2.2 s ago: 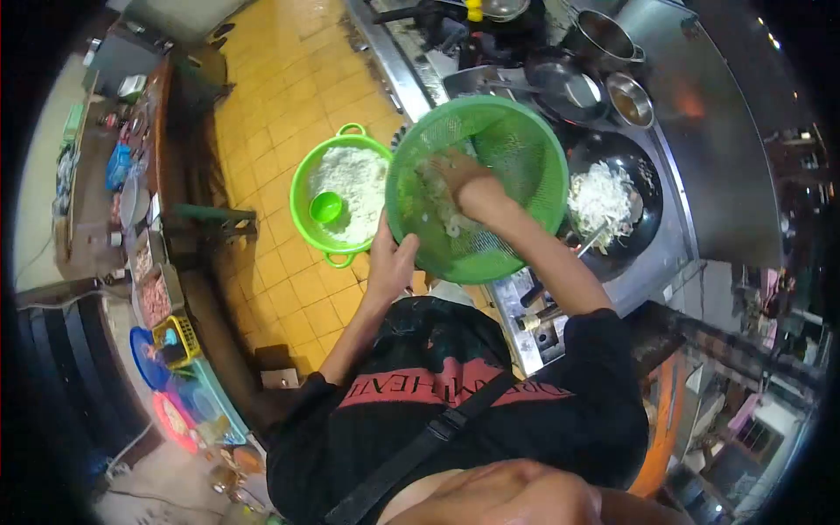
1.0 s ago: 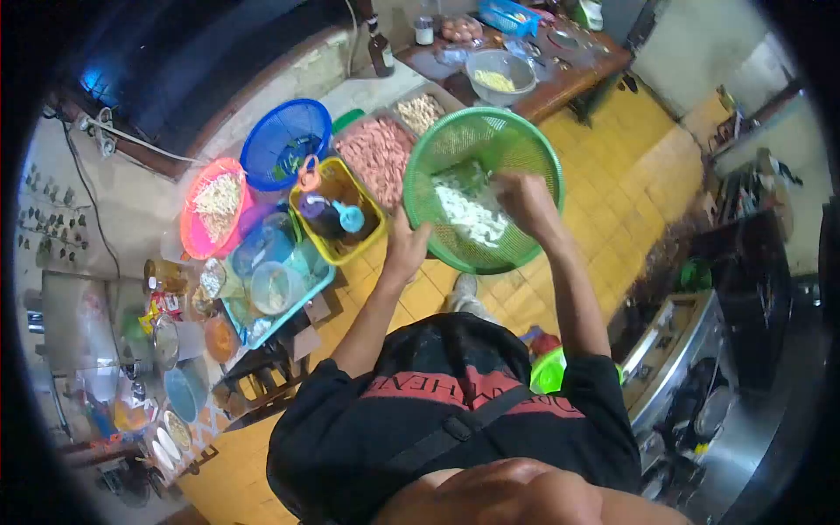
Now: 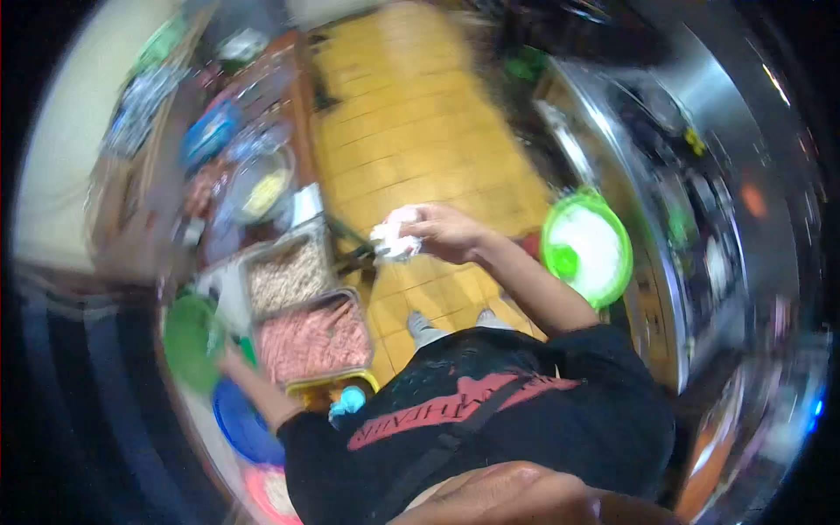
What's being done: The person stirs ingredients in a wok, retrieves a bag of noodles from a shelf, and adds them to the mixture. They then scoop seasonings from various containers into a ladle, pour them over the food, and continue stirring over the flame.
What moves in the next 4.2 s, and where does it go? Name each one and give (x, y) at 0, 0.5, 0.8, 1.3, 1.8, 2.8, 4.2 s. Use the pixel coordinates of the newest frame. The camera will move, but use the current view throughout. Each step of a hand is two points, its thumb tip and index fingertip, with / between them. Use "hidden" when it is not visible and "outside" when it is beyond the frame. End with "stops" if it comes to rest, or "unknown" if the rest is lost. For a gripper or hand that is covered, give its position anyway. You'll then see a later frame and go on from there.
green mesh colander: (194, 341) (350, 367) (350, 367) hidden hidden hidden hidden
handful of white flat noodles: (396, 234) (754, 234) (732, 264) hidden hidden hidden hidden
left hand: (228, 334)/(214, 346) (382, 258)/(372, 259) (604, 289)/(599, 279) (620, 278)/(618, 275) (621, 284)/(621, 274) (612, 270)/(612, 272) (618, 272)/(615, 274)
right hand: (399, 227)/(386, 225) (760, 239)/(762, 230) (736, 270)/(742, 271) (704, 278)/(707, 270) (701, 282)/(700, 277) (728, 217)/(725, 212) (735, 164)/(727, 160)

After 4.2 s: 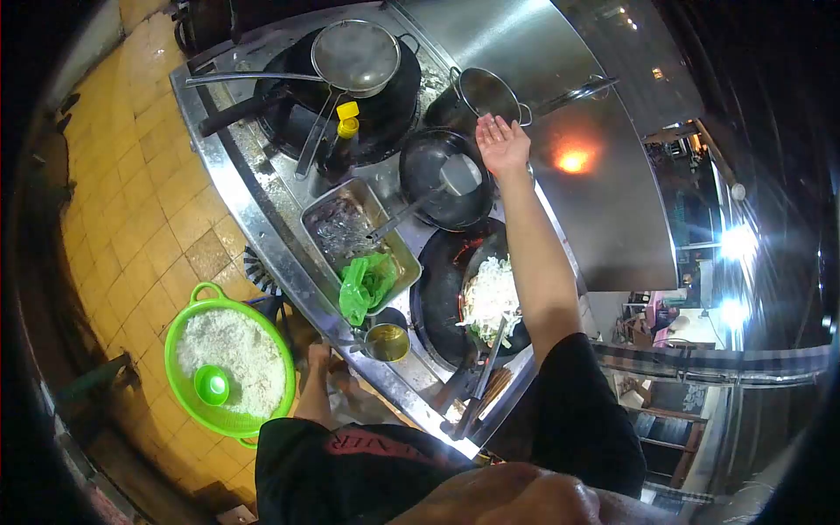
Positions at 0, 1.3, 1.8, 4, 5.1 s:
right hand: (515, 119)/(495, 114) (517, 117)/(499, 111) (514, 116)/(498, 111) (501, 120)/(496, 119) (480, 413)/(484, 404)

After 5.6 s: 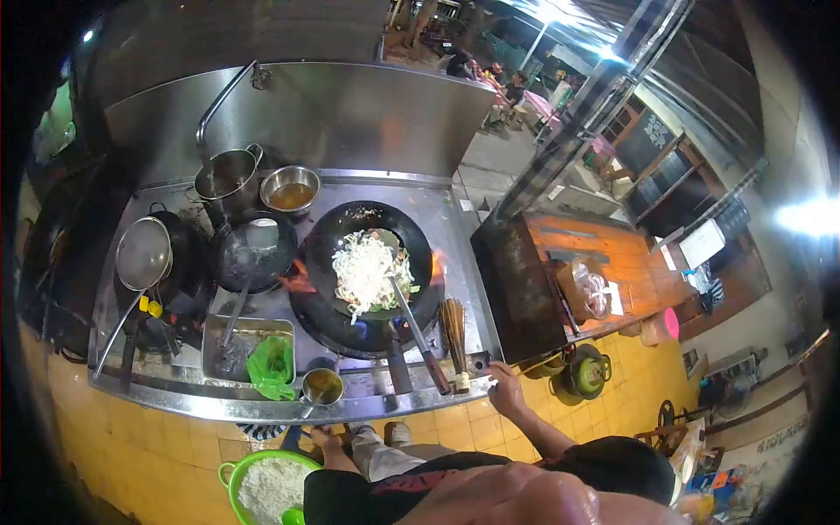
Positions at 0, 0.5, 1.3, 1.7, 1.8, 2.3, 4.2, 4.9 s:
black wok with stir-fry: (367, 261) (367, 261) (367, 261) (367, 261) (367, 261) (367, 261) (382, 291) (369, 259)
long metal ladle: (406, 311) (407, 312) (415, 300) (398, 300) (388, 291) (417, 282) (446, 321) (447, 294)
left hand: (310, 415)/(318, 416) (311, 417)/(322, 415) (316, 418)/(327, 415) (315, 416)/(324, 410) (313, 420)/(321, 413) (315, 412)/(324, 406) (444, 392)/(444, 402) (401, 358)/(397, 360)
right hand: (489, 382)/(485, 369) (440, 353)/(441, 346) (473, 343)/(473, 327) (451, 343)/(447, 320) (438, 343)/(439, 322) (455, 338)/(459, 322) (504, 370)/(498, 344) (457, 349)/(462, 331)

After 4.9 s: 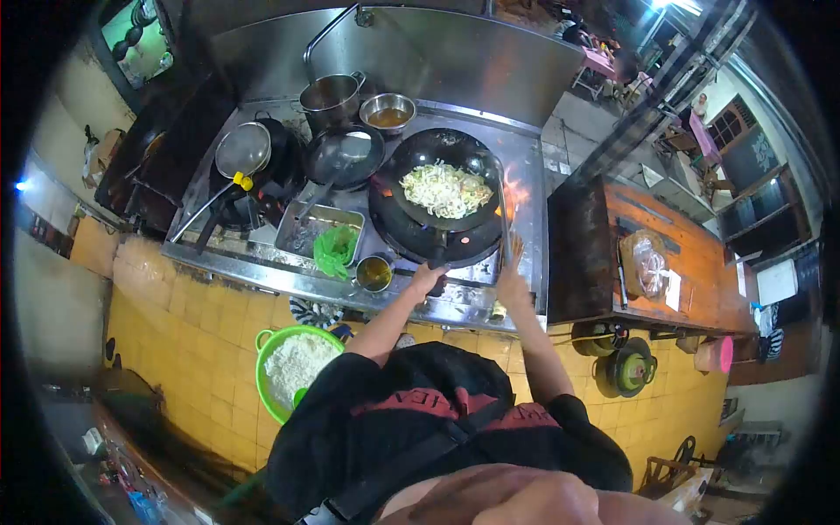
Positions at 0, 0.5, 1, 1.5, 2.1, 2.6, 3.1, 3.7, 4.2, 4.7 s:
black wok with stir-fry: (446, 180) (443, 178) (451, 187) (454, 196) (452, 181) (450, 177) (459, 202) (445, 203) (443, 180) (442, 180)
long metal ladle: (503, 217) (467, 225) (477, 244) (496, 233) (504, 213) (501, 232) (505, 251) (499, 231) (484, 214) (476, 223)
left hand: (449, 265)/(445, 267) (448, 263)/(446, 266) (450, 269)/(449, 277) (459, 297)/(458, 306) (452, 266)/(448, 267) (445, 260)/(446, 267) (476, 264)/(471, 271) (471, 293)/(469, 301) (450, 263)/(447, 263) (449, 266)/(445, 262)
right hand: (499, 267)/(508, 254) (491, 275)/(492, 255) (518, 297)/(517, 278) (531, 292)/(530, 270) (511, 263)/(518, 244) (523, 268)/(523, 257) (544, 293)/(538, 275) (537, 290)/(538, 266) (506, 265)/(513, 243) (507, 276)/(511, 256)

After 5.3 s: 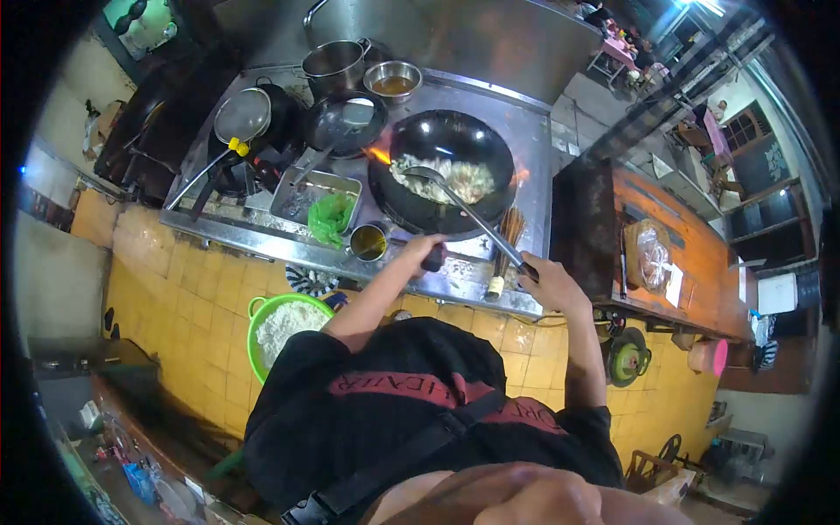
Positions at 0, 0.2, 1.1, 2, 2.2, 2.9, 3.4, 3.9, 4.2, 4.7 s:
black wok with stir-fry: (444, 168) (446, 172) (449, 152) (442, 176) (441, 169) (440, 168) (445, 150) (445, 149) (440, 175) (444, 172)
long metal ladle: (474, 217) (476, 215) (498, 188) (481, 207) (473, 221) (495, 196) (501, 185) (469, 200) (481, 208) (480, 224)
left hand: (453, 236)/(450, 243) (470, 268)/(468, 276) (448, 236)/(441, 235) (471, 227)/(468, 235) (447, 237)/(443, 245) (447, 253)/(444, 256) (445, 235)/(441, 235) (445, 234)/(443, 235) (474, 226)/(471, 235) (460, 246)/(456, 253)
right hand: (523, 275)/(523, 251) (518, 280)/(519, 256) (508, 243)/(517, 225) (527, 257)/(526, 236) (520, 274)/(519, 250) (534, 276)/(539, 247) (499, 243)/(509, 227) (496, 257)/(502, 242) (528, 263)/(528, 240) (518, 280)/(519, 260)

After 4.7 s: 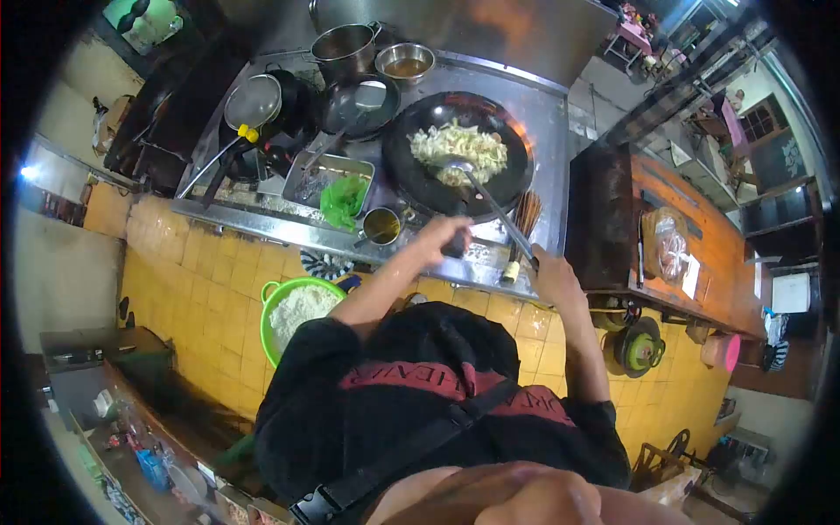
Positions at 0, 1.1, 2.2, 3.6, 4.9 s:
black wok with stir-fry: (458, 154) (460, 131) (451, 156) (470, 134) (466, 139)
long metal ladle: (495, 207) (483, 161) (493, 208) (499, 183) (492, 188)
left hand: (474, 230)/(470, 237) (460, 218)/(455, 218) (472, 226)/(468, 234) (516, 355)/(524, 355) (459, 225)/(455, 231)
right hand: (533, 265)/(534, 245) (510, 219)/(510, 211) (531, 266)/(533, 244) (508, 237)/(516, 232) (517, 227)/(516, 214)

